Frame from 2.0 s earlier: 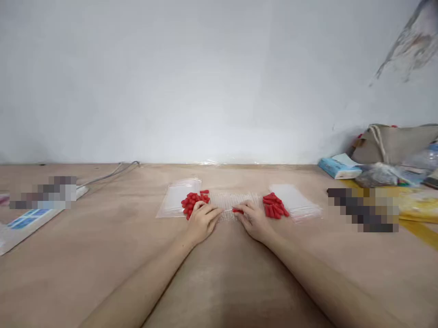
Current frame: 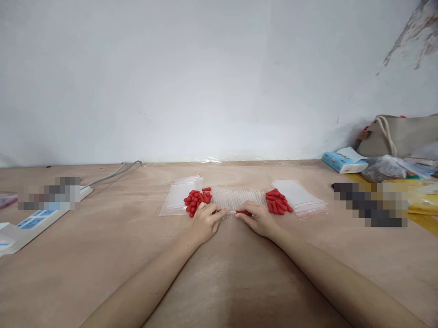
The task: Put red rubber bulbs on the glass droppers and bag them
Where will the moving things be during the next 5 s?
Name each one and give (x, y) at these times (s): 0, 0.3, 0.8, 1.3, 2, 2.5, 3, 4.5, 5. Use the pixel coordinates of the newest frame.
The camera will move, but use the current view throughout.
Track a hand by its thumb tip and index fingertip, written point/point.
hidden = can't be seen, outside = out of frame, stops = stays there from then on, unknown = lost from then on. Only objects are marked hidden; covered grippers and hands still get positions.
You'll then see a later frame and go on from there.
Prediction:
red rubber bulb: (240, 211) (239, 211) (239, 211) (240, 210) (238, 212) (238, 213) (239, 211) (253, 185) (256, 189)
clear glass dropper tube: (229, 212) (229, 211) (229, 211) (229, 211) (227, 213) (226, 213) (227, 211) (255, 199) (258, 204)
left hand: (220, 214)/(229, 210) (219, 212)/(229, 208) (218, 214)/(230, 211) (224, 213)/(231, 208) (223, 211)/(223, 213) (224, 212)/(224, 214) (224, 211)/(224, 212) (226, 216)/(229, 214) (221, 210)/(220, 211)
right hand: (238, 215)/(236, 215) (238, 214)/(236, 214) (238, 213)/(235, 212) (238, 212)/(237, 211) (237, 213)/(235, 213) (236, 214)/(235, 215) (236, 214)/(234, 213) (251, 187)/(256, 185) (269, 191)/(270, 194)

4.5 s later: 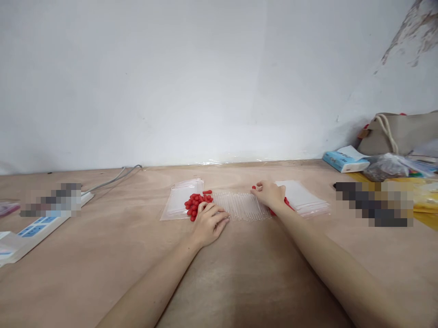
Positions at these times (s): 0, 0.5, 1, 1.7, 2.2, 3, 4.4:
red rubber bulb: hidden hidden (273, 194) (262, 186) (245, 206) (244, 213) (241, 219)
clear glass dropper tube: hidden hidden hidden hidden (229, 208) (231, 213) (232, 219)
left hand: (227, 219)/(231, 218) (222, 213)/(221, 214) (229, 203)/(224, 202) (234, 200)/(227, 201) (223, 212)/(225, 210) (221, 215)/(230, 213) (223, 220)/(232, 218)
right hand: (252, 189)/(257, 187) (270, 192)/(272, 195) (273, 193)/(271, 196) (258, 189)/(257, 189) (244, 210)/(239, 206) (242, 215)/(239, 214) (240, 222)/(237, 221)

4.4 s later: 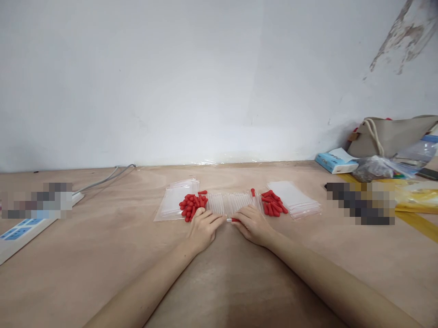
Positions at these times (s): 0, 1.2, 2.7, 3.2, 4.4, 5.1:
red rubber bulb: (236, 220) (257, 185) (256, 191) stops
clear glass dropper tube: (227, 220) (257, 200) hidden hidden hidden hidden
red rubber bulb: hidden hidden (269, 197) (244, 227) (241, 215) (240, 221)
left hand: (218, 220)/(227, 218) (226, 224)/(231, 222) (218, 212)/(218, 212) (231, 198)/(224, 200) (222, 220)/(225, 217) (223, 223)/(229, 220)
right hand: (234, 222)/(231, 221) (254, 189)/(255, 189) (268, 200)/(274, 204) (247, 230)/(246, 228) (240, 218)/(235, 215) (240, 223)/(234, 219)

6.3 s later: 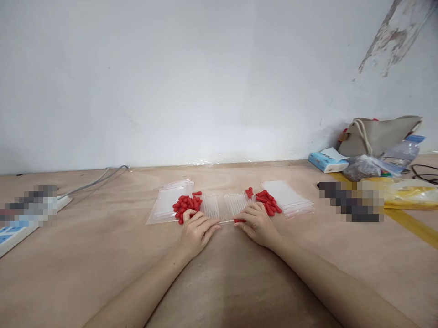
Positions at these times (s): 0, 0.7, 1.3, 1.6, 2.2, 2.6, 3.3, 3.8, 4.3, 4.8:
red rubber bulb: (239, 220) (237, 224) (262, 180) (255, 183) (252, 190) stops
clear glass dropper tube: (226, 221) (225, 225) (253, 196) (255, 201) (256, 206) (256, 206) hidden hidden hidden hidden
red rubber bulb: hidden hidden hidden hidden hidden (261, 195) (247, 219) (267, 183) (266, 187) (252, 193)
left hand: (218, 225)/(221, 222) (220, 228)/(222, 226) (220, 225)/(222, 218) (220, 225)/(222, 223) (220, 226)/(224, 224) (220, 226)/(223, 225) (220, 217)/(217, 220) (228, 199)/(223, 201) (228, 197)/(221, 199) (225, 189)/(224, 191)
right hand: (236, 223)/(235, 221) (234, 227)/(233, 226) (260, 176)/(260, 169) (250, 184)/(250, 183) (260, 184)/(261, 186) (256, 198)/(258, 198) (246, 218)/(246, 221) (265, 186)/(265, 187) (263, 188)/(263, 187) (249, 196)/(247, 192)

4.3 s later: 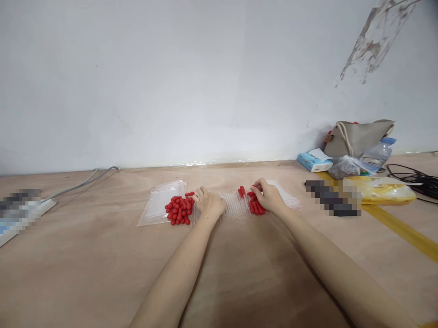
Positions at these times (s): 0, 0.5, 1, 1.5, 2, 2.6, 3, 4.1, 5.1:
red rubber bulb: (257, 187) (243, 193) (224, 220) (224, 220) (225, 222) (224, 226) (224, 226) (226, 226) (239, 185)
clear glass dropper tube: hidden (218, 187) (212, 220) (213, 221) (215, 223) (215, 226) (215, 226) (216, 226) (243, 201)
left hand: (220, 198)/(214, 199) (217, 190)/(217, 191) (206, 225)/(211, 221) (205, 224)/(211, 222) (206, 227)/(215, 227) (208, 228)/(216, 229) (209, 229)/(217, 228) (212, 228)/(215, 228) (214, 231)/(218, 225)
right hand: (254, 188)/(254, 187) (240, 196)/(239, 192) (225, 222)/(221, 219) (224, 223)/(220, 220) (225, 225)/(220, 224) (225, 229)/(219, 227) (224, 228)/(220, 227) (223, 229)/(223, 228) (237, 187)/(236, 184)

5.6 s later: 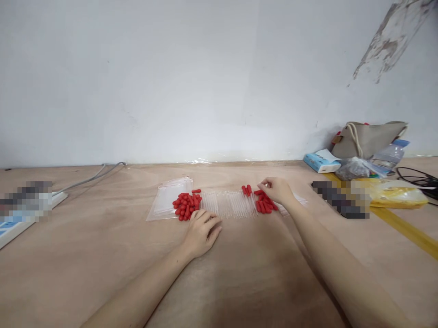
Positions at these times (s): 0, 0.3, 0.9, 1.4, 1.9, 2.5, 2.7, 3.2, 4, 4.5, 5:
red rubber bulb: hidden (267, 186) (262, 185) (257, 181) (234, 210) (233, 219) (232, 220) stops
left hand: (220, 226)/(224, 223) (219, 225)/(215, 229) (232, 196)/(223, 198) (229, 193)/(223, 195) (215, 219)/(218, 216) (216, 223)/(220, 220) (217, 223)/(221, 220) (214, 223)/(223, 220) (218, 225)/(225, 222) (217, 225)/(219, 225) (218, 226)/(219, 226)
right hand: (260, 185)/(261, 187) (265, 188)/(264, 186) (263, 182)/(264, 185) (260, 180)/(259, 178) (235, 213)/(228, 209) (233, 223)/(227, 219) (232, 223)/(226, 220) (233, 224)/(227, 222) (230, 227)/(225, 224) (232, 225)/(230, 223) (231, 224)/(229, 223)

